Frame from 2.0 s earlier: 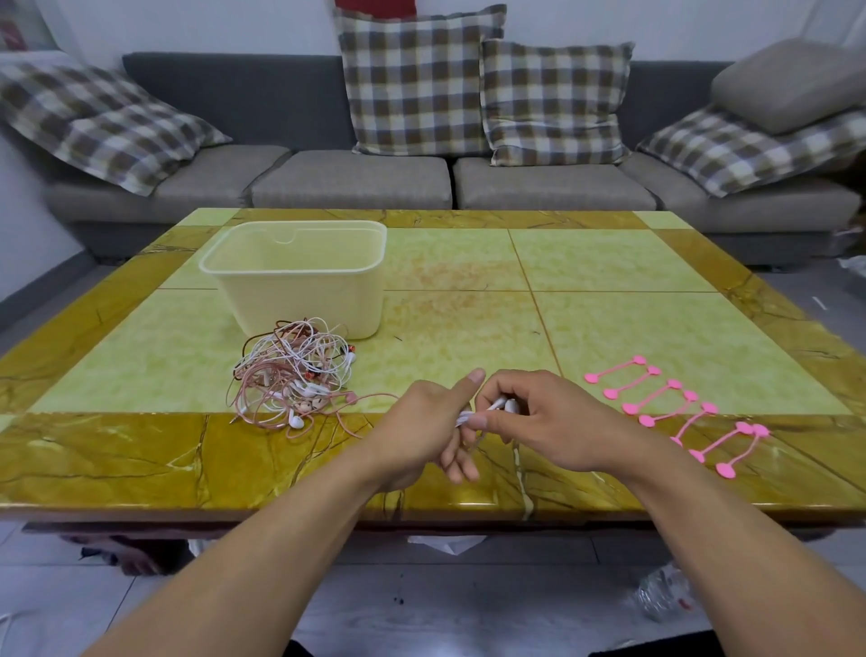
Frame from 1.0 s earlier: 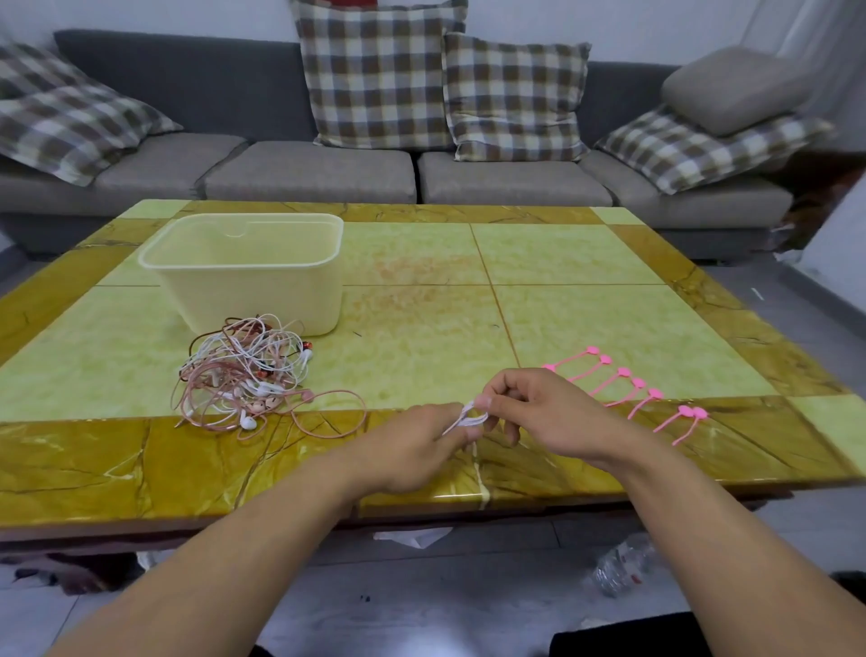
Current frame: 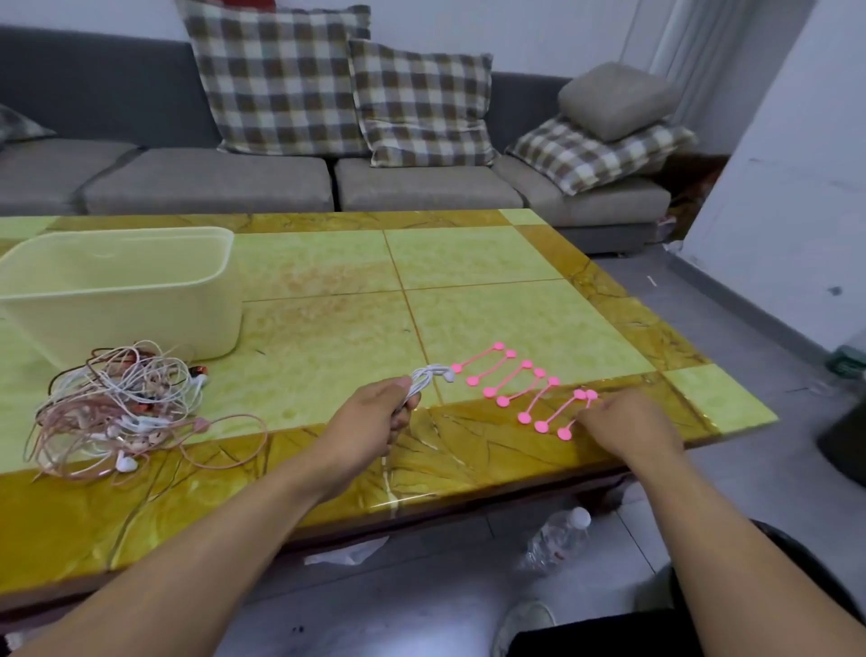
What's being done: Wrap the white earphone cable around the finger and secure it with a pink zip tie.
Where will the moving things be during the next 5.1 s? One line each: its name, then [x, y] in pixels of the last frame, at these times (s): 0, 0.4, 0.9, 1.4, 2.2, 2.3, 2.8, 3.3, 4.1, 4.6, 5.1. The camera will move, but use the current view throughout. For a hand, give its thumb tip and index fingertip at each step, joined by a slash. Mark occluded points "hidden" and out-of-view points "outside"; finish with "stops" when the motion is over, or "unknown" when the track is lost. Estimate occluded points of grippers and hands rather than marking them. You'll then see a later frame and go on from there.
coiled white earphones: [424, 378] [410, 384] [397, 380] [396, 381] [316, 403] [306, 394] [308, 367] [316, 375] [324, 425] [325, 439] [288, 359]
pink zip tie: [578, 417] [602, 419] [594, 417] [572, 320] [300, 378] [292, 376] [288, 365] [289, 380] [299, 415] [321, 396] [290, 369]
left hand: [405, 377]/[411, 407] [391, 381]/[396, 414] [380, 375]/[387, 411] [379, 377]/[388, 411] [317, 384]/[333, 399] [304, 371]/[320, 394] [294, 342]/[335, 371] [301, 357]/[327, 372] [322, 400]/[312, 414] [322, 413]/[309, 432] [278, 350]/[280, 367]
right hand: [578, 415]/[595, 430] [606, 414]/[634, 432] [593, 398]/[597, 402] [569, 311]/[566, 314] [316, 370]/[311, 367] [312, 374]/[299, 366] [297, 388]/[312, 371] [303, 394]/[300, 378] [332, 415]/[318, 413] [321, 405]/[330, 383] [298, 385]/[298, 376]

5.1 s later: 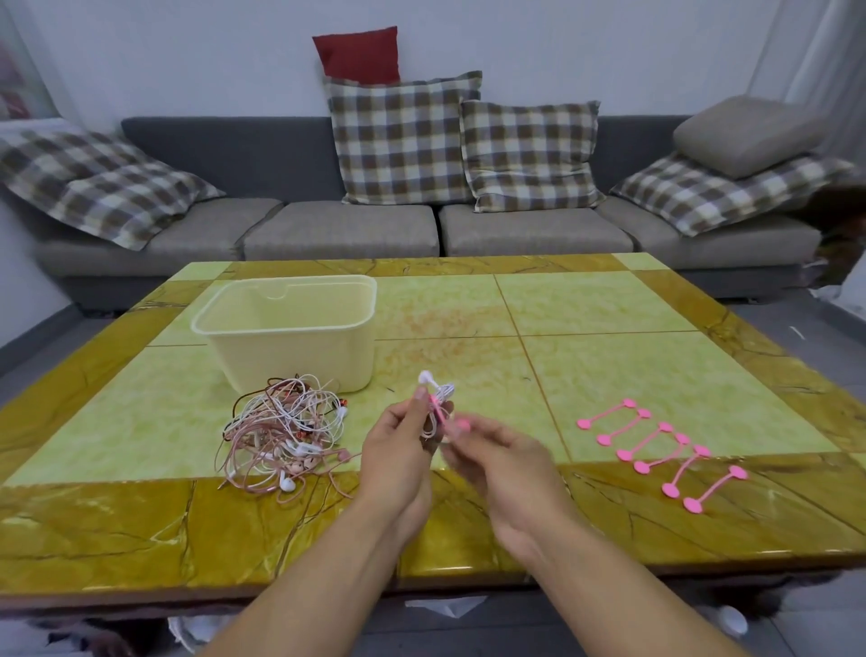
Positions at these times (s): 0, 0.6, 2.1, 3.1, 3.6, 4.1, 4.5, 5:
coiled white earphones: [436, 402] [464, 409] [439, 460] [447, 454] [455, 452] [444, 470] stops
pink zip tie: [448, 415] [449, 409] [441, 435] [456, 440] [459, 434] [455, 445] [451, 450] [459, 452]
left hand: [427, 393]/[429, 409] [449, 393]/[457, 407] [439, 431]/[451, 432] [453, 458]/[463, 429] [459, 454]/[468, 428] [450, 457]/[465, 439] [442, 456]/[474, 447] [449, 458]/[479, 455]
right hand: [448, 429]/[447, 420] [468, 418]/[461, 386] [442, 444]/[445, 435] [450, 438]/[452, 439] [459, 426]/[459, 422] [452, 446]/[457, 440] [452, 459]/[449, 448] [456, 459]/[451, 444]

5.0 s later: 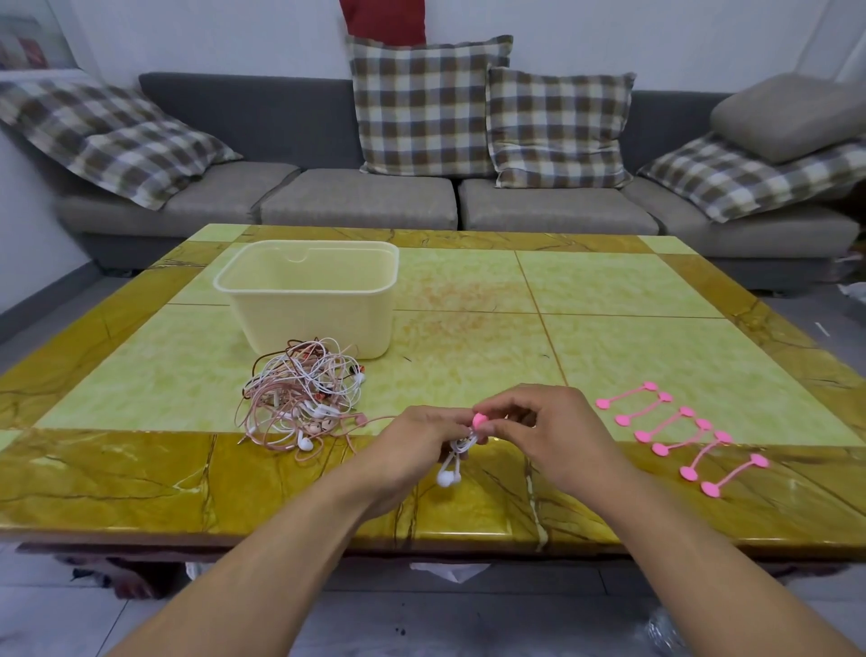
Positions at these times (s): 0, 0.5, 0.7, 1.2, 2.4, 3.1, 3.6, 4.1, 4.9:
coiled white earphones: [461, 446] [459, 450] [457, 450] [470, 408] [484, 415] [473, 410] [439, 414] [445, 352] [472, 307]
pink zip tie: [479, 423] [480, 424] [476, 424] [467, 400] [479, 412] [474, 399] [452, 396] [453, 344] [463, 319]
cream plastic storage box: [311, 297] [311, 297] [311, 297] [311, 297] [311, 297] [311, 297] [311, 297] [311, 297] [468, 341]
left hand: [469, 428]/[499, 427] [470, 431]/[473, 407] [472, 433]/[471, 410] [454, 402]/[477, 402] [468, 409]/[465, 401] [460, 407]/[455, 402] [417, 408]/[424, 406] [340, 272]/[356, 310] [485, 414]/[485, 416]
right hand: [476, 429]/[472, 414] [477, 427]/[476, 423] [472, 424]/[471, 422] [491, 398]/[485, 393] [476, 404]/[477, 408] [472, 393]/[464, 391] [438, 412]/[438, 395] [437, 366]/[447, 343] [468, 322]/[457, 315]

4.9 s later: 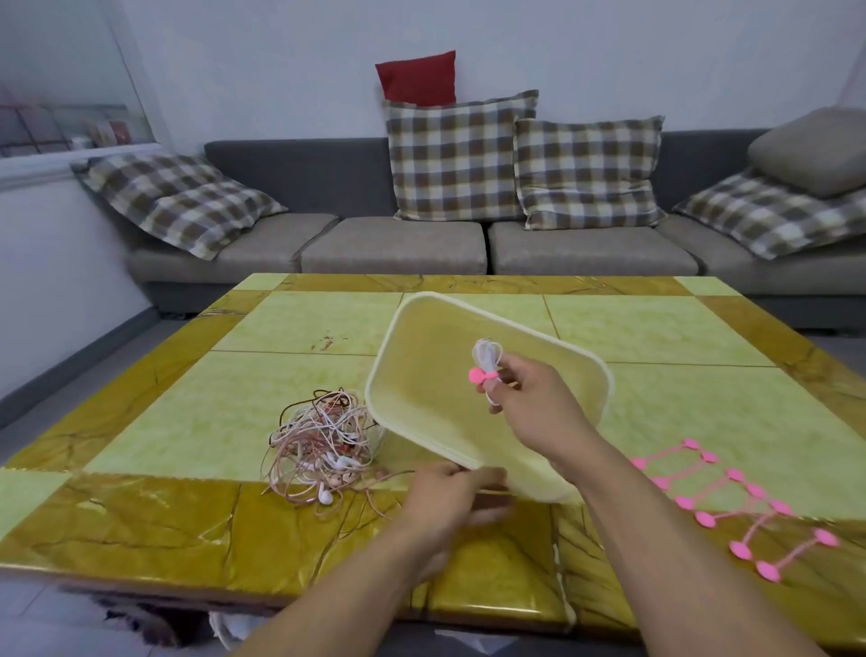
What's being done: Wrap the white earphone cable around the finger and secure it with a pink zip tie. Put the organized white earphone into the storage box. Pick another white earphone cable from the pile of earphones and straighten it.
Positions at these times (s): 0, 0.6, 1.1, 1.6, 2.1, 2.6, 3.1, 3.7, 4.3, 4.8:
coiled white earphones: [489, 366] [419, 439] [422, 439] hidden hidden hidden hidden hidden hidden hidden
pink zip tie: [480, 377] [433, 445] [426, 439] hidden hidden hidden hidden hidden hidden hidden
cream plastic storage box: [487, 397] [490, 417] [473, 387] [472, 372] [457, 357] stops
tangled pile of earphones: [322, 447] [322, 447] [322, 447] [322, 447] [302, 443] [301, 440] [297, 440] [307, 443] [319, 444] [340, 457]
loose white earphone cable: hidden hidden hidden hidden [340, 450] [390, 420] [476, 409] [429, 472] [437, 408] [472, 497]
left hand: [506, 475]/[506, 476] [522, 514]/[528, 512] [523, 455]/[528, 467] [430, 430]/[434, 437] [366, 487]/[388, 465] [352, 425]/[364, 422] [324, 411]/[311, 412] [351, 451]/[319, 434] [381, 456]/[353, 403] [371, 469]/[371, 426]
right hand: [487, 378]/[475, 371] [440, 438]/[426, 428] [455, 377]/[451, 381] [460, 376]/[447, 368] [342, 458]/[343, 450] [411, 412]/[401, 396] [614, 389]/[603, 365] [455, 452]/[463, 431] [495, 379]/[483, 386] [520, 449]/[507, 447]

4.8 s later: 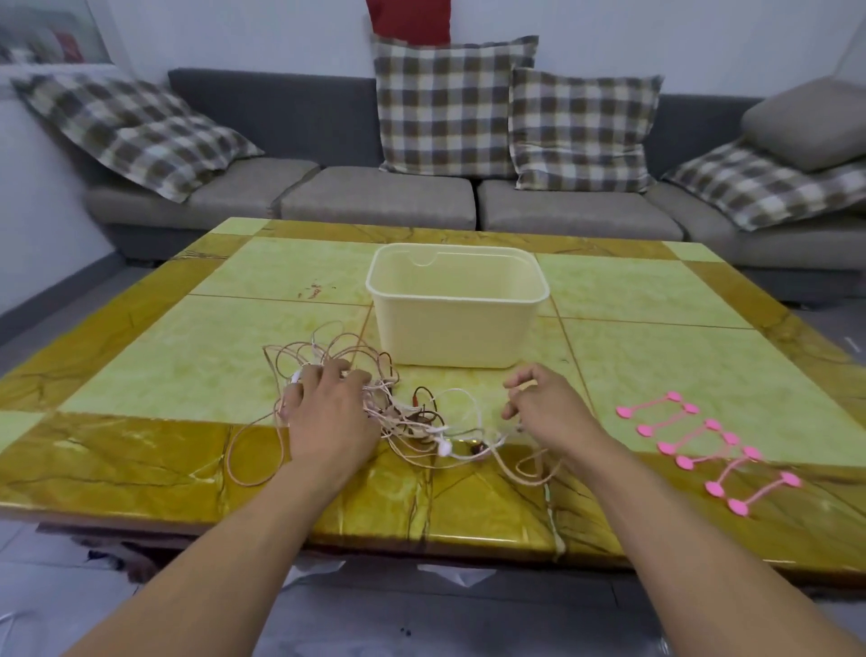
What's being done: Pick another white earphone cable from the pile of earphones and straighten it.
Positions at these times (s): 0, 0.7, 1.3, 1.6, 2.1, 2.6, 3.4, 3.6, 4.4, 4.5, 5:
tangled pile of earphones: [338, 397] [345, 406] [342, 390] [343, 406] [331, 412] [351, 390] [361, 418] [353, 411] stops
loose white earphone cable: [467, 440] [460, 475] [506, 384] [489, 453] [463, 447] [501, 386] [470, 459] [470, 462] [465, 461] [468, 443] [470, 443]
left hand: [367, 412]/[366, 370] [408, 405]/[413, 391] [403, 370]/[369, 369] [390, 398]/[385, 391] [370, 366]/[362, 405] [348, 370]/[337, 345] [402, 355]/[395, 355] [408, 384]/[422, 362] [390, 411]/[391, 356] [396, 404]/[388, 351] [439, 404]/[397, 327]
right hand: [516, 395]/[504, 392] [443, 467]/[450, 455] [545, 367]/[528, 355] [522, 392]/[516, 365] [450, 418]/[461, 430] [588, 334]/[580, 332] [471, 385]/[477, 389] [456, 396]/[449, 388] [437, 397]/[434, 411] [447, 370]/[433, 375] [456, 366]/[436, 381]

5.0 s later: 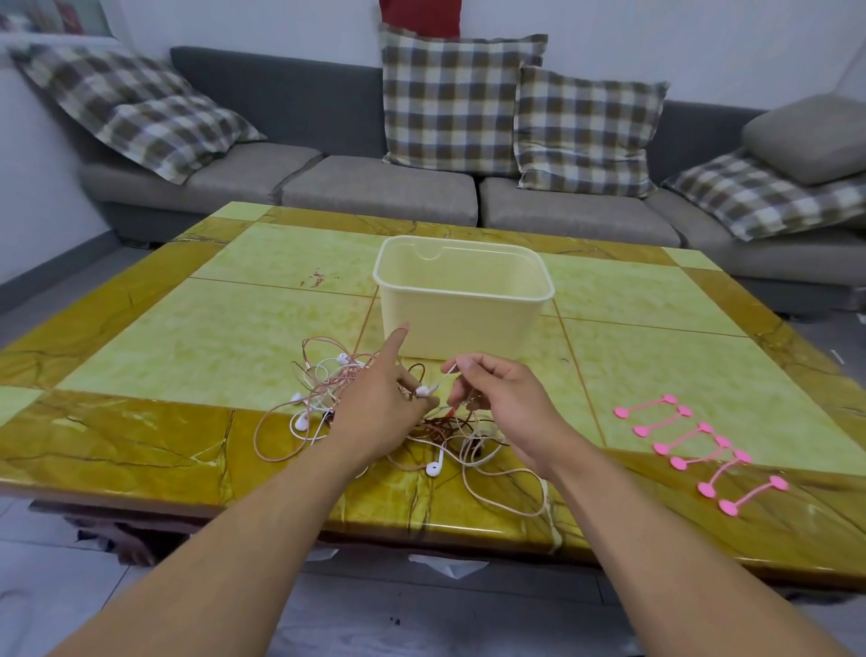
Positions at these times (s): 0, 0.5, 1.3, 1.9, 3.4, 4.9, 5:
tangled pile of earphones: [355, 398] [344, 390] [342, 392] [339, 389] [318, 377] [299, 372] [294, 373]
loose white earphone cable: [472, 436] [500, 438] [467, 449] [487, 414] [490, 419] [520, 408] [522, 409]
left hand: [442, 397]/[404, 319] [393, 388]/[332, 314] [415, 362]/[409, 351] [343, 355]/[351, 390] [408, 396]/[385, 399] [342, 374]/[335, 390] [327, 375]/[324, 388]
right hand: [462, 359]/[442, 373] [553, 354]/[544, 370] [463, 434]/[460, 414] [504, 416]/[510, 403] [595, 338]/[590, 340] [568, 336]/[567, 331] [588, 332]/[586, 325]

